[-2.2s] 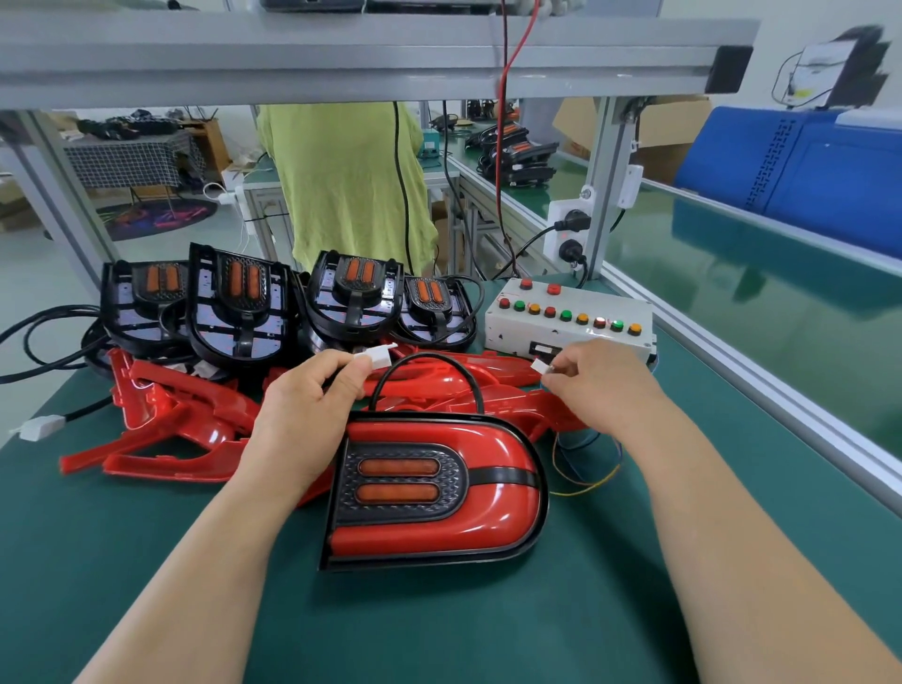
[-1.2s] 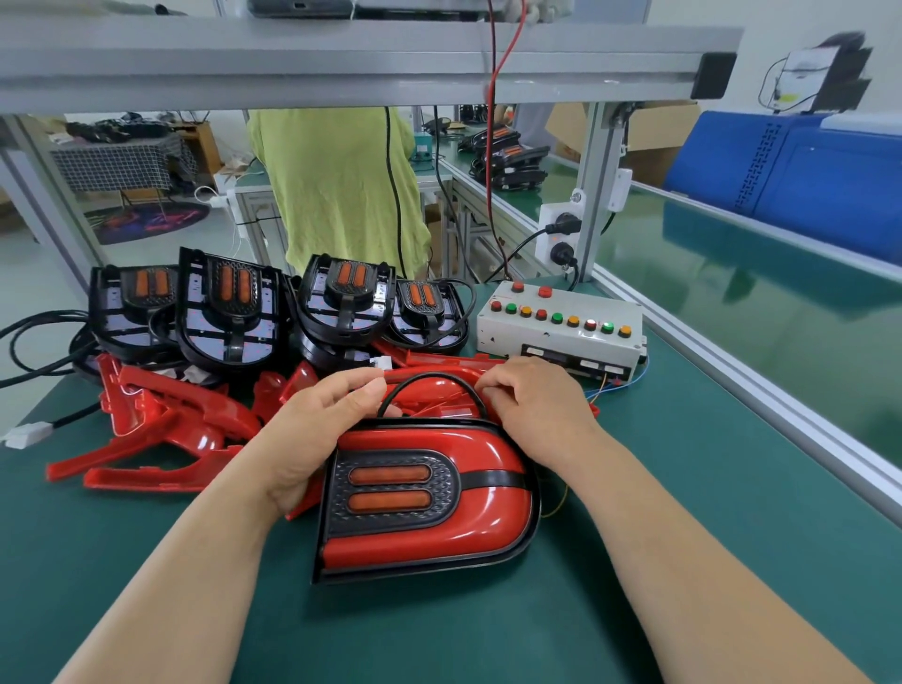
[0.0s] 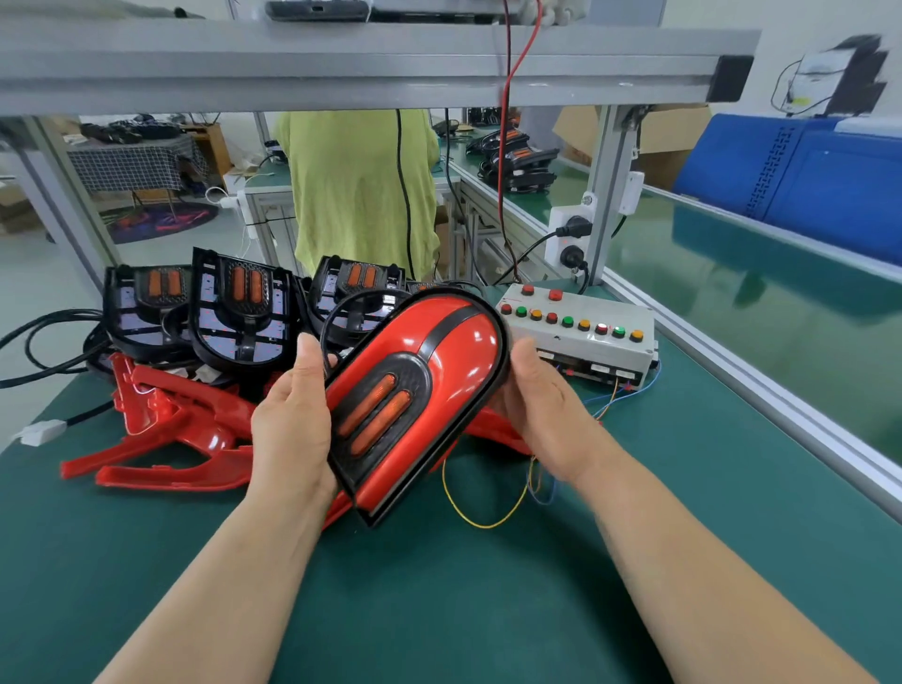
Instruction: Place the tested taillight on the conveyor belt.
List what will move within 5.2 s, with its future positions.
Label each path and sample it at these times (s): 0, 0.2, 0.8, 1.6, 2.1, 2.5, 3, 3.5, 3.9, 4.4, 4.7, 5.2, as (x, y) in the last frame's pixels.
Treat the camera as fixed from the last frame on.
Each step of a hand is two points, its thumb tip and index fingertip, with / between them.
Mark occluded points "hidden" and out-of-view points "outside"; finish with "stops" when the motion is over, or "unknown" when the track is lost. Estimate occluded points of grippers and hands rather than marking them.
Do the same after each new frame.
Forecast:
red and black finished taillight: (416, 399) (417, 391) (451, 366) (443, 393) (470, 351) (516, 331) (683, 322) outside outside outside hidden hidden
left hand: (311, 330)/(345, 361) (298, 333)/(352, 358) (298, 340)/(350, 341) (394, 390)/(414, 386) (396, 348)/(420, 338) (430, 328)/(464, 354) (577, 318)/(618, 340) (828, 315)/(871, 348) outside outside outside outside
right hand: (504, 336)/(446, 347) (469, 401)/(423, 365) (502, 341)/(442, 336) (478, 361)/(430, 381) (500, 316)/(455, 332) (593, 275)/(502, 304) (791, 267)/(688, 290) outside outside outside unknown

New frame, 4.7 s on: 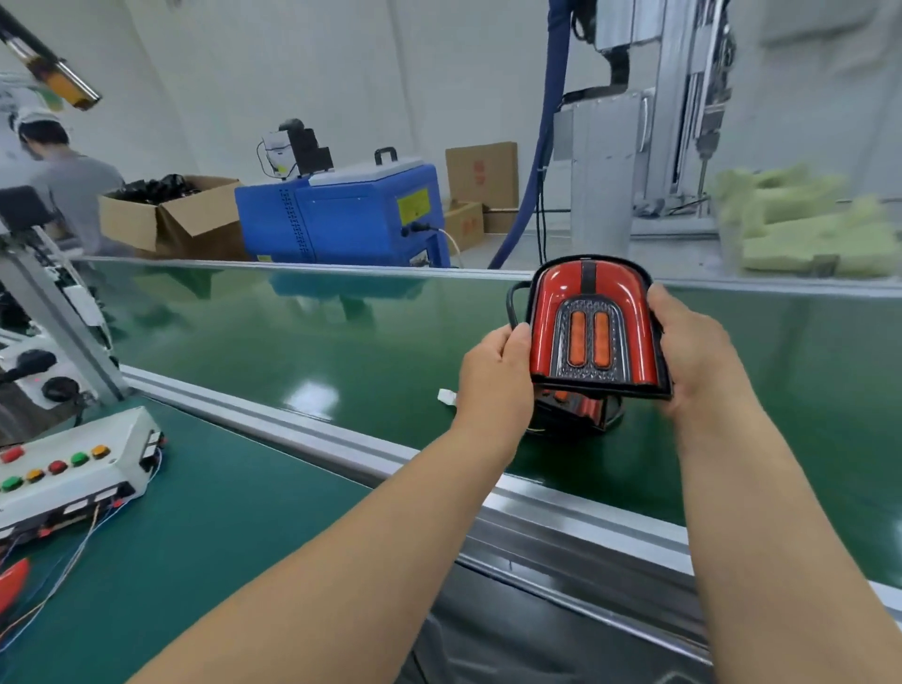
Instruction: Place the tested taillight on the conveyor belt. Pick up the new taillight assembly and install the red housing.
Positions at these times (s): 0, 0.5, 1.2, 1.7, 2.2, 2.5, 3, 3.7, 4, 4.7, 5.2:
red and black finished taillight: (596, 327) (649, 378) (657, 405) (642, 403) (642, 403) hidden hidden hidden hidden hidden hidden
left hand: (522, 328)/(550, 356) (582, 346)/(587, 361) (610, 358)/(594, 348) (498, 348)/(486, 336) (272, 409)/(267, 388) (119, 469)/(119, 450) outside outside outside outside outside
right hand: (643, 285)/(607, 315) (691, 347)/(662, 369) (700, 391)/(697, 352) (527, 317)/(537, 297) (319, 382)/(329, 352) (167, 462)/(174, 430) outside outside outside outside outside

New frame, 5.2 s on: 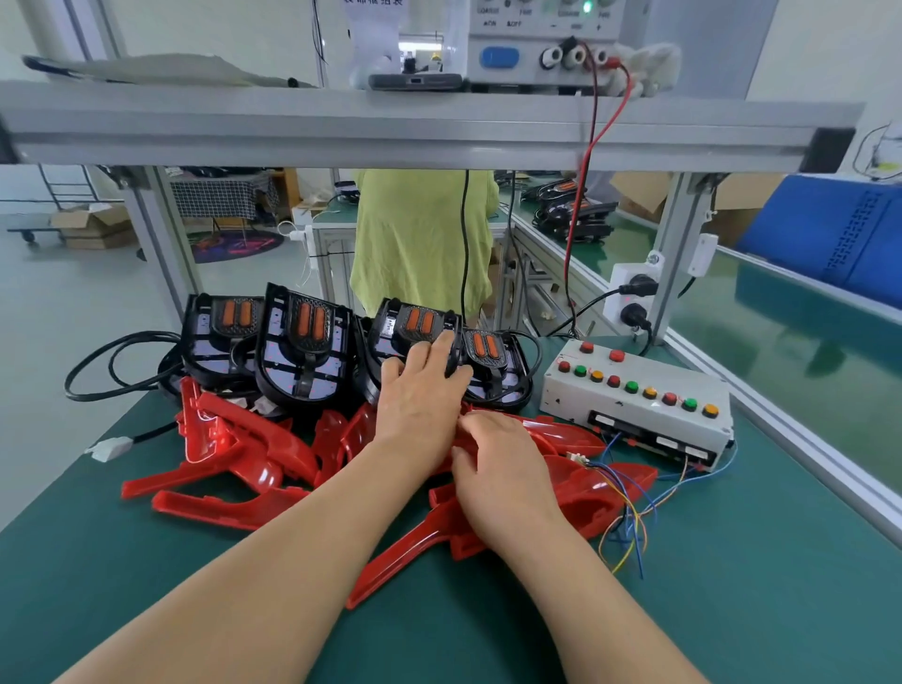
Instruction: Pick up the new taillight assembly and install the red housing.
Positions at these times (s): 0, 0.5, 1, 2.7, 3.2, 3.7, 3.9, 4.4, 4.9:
black taillight assembly with orange reflectors: (414, 336) (415, 337) (395, 350) (451, 375) (415, 403) (444, 416) (469, 433) (490, 583) (487, 610)
left hand: (453, 397)/(463, 365) (444, 396)/(443, 394) (423, 400)/(425, 402) (382, 318)/(415, 324) unknown
right hand: (457, 441)/(451, 412) (456, 443)/(447, 420) (461, 403)/(488, 380) (512, 379)/(482, 363) (494, 380)/(451, 375) (517, 381)/(470, 368) (528, 385)/(473, 373) (536, 477)/(493, 474) (518, 480)/(490, 497)

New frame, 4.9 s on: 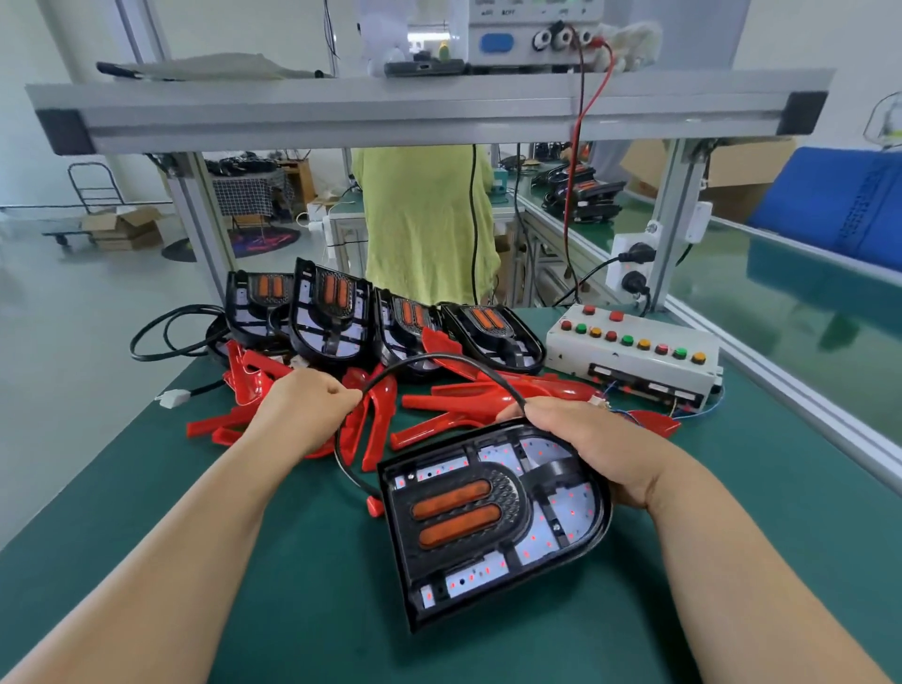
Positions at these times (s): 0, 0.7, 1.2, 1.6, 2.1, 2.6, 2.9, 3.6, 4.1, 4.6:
black taillight assembly with orange reflectors: (493, 513) (502, 517) (499, 516) (496, 517) (500, 522) (491, 509) (489, 511) (478, 503) stops
red plastic housing piece: (379, 416) (379, 416) (379, 416) (376, 412) (363, 412) (359, 382) (407, 387) (476, 465) (487, 477) (484, 473)
left hand: (355, 389)/(339, 419) (395, 415)/(367, 418) (378, 413)/(361, 413) (397, 402)/(366, 411) (377, 412)/(360, 419) (354, 388)/(348, 382) (390, 365)/(401, 373) (442, 436)/(454, 409) (450, 438)/(470, 406) (450, 439)/(469, 409)
right hand: (519, 407)/(495, 422) (521, 409)/(510, 433) (517, 411)/(518, 443) (515, 412)/(509, 439) (514, 416)/(512, 443) (512, 412)/(502, 437) (511, 409)/(502, 438) (518, 400)/(503, 416) (518, 396)/(498, 414) (517, 393)/(493, 414)

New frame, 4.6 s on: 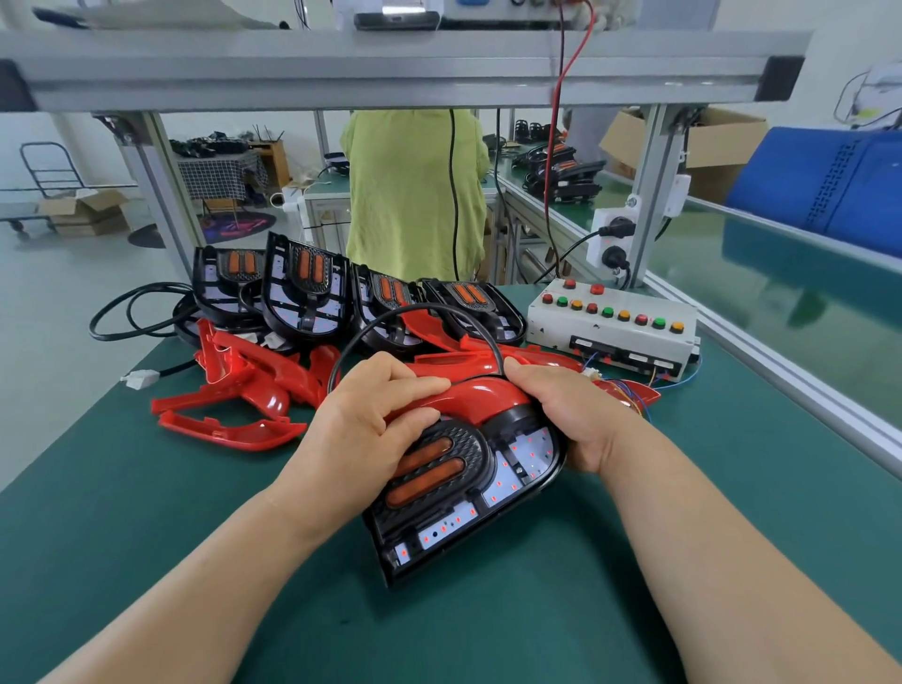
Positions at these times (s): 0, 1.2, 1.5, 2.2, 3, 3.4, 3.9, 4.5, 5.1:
black taillight assembly with orange reflectors: (459, 475) (462, 481) (467, 490) (463, 482) (470, 457) stops
left hand: (431, 409)/(450, 377) (431, 412)/(453, 380) (439, 414)/(456, 379) (447, 416)/(461, 385) (393, 414)/(413, 434) (398, 418)/(410, 435) (397, 413)/(409, 433) (381, 377)/(385, 381) (373, 394)/(388, 382)
right hand: (499, 363)/(475, 385) (506, 343)/(484, 385) (507, 348)/(485, 389) (470, 402)/(460, 404) (487, 393)/(477, 396) (484, 398)/(474, 396) (487, 396)/(478, 400) (502, 381)/(483, 398) (501, 372)/(483, 393)

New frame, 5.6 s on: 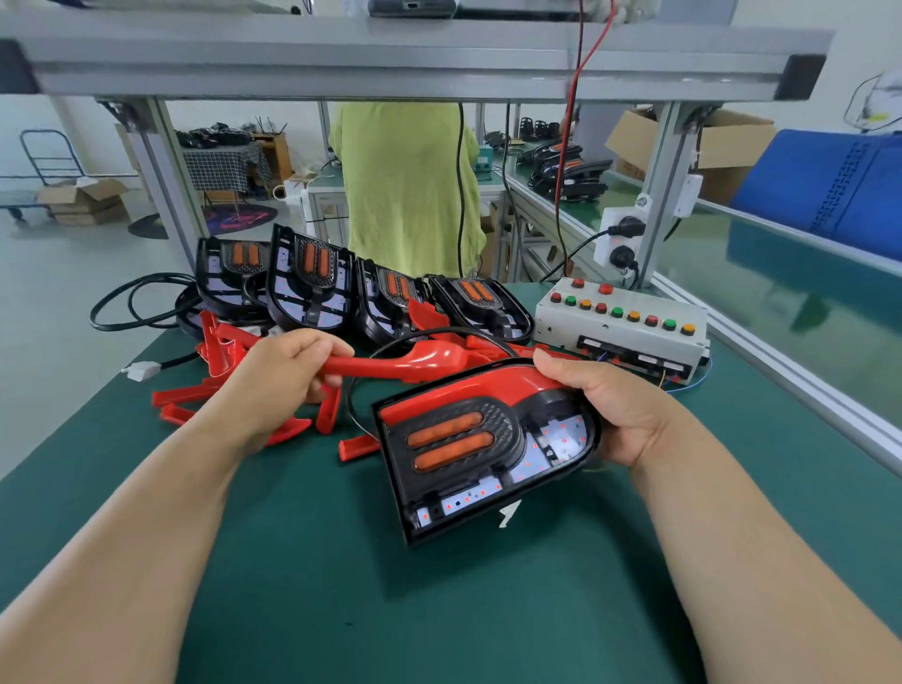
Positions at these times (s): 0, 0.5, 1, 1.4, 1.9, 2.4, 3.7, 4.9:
black taillight assembly with orange reflectors: (482, 447) (496, 377) (478, 381) stops
red plastic housing piece: (462, 392) (489, 333) (472, 327) (482, 331) stops
red plastic housing piece: (397, 365) (370, 285) (472, 362) (481, 385) (479, 387) (476, 395) (474, 398) (482, 395)
left hand: (322, 342)/(351, 354) (318, 323)/(334, 307) (388, 354)/(414, 336) (408, 368)/(430, 362) (409, 377)/(430, 367) (409, 399)/(428, 389) (414, 414)/(424, 388) (426, 412)/(434, 390)
right hand: (527, 362)/(504, 379) (551, 331)/(520, 349) (544, 333)/(514, 348) (558, 329)/(517, 343) (559, 329)/(522, 335) (517, 363)/(501, 329) (536, 325)/(504, 335) (519, 365)/(505, 330)

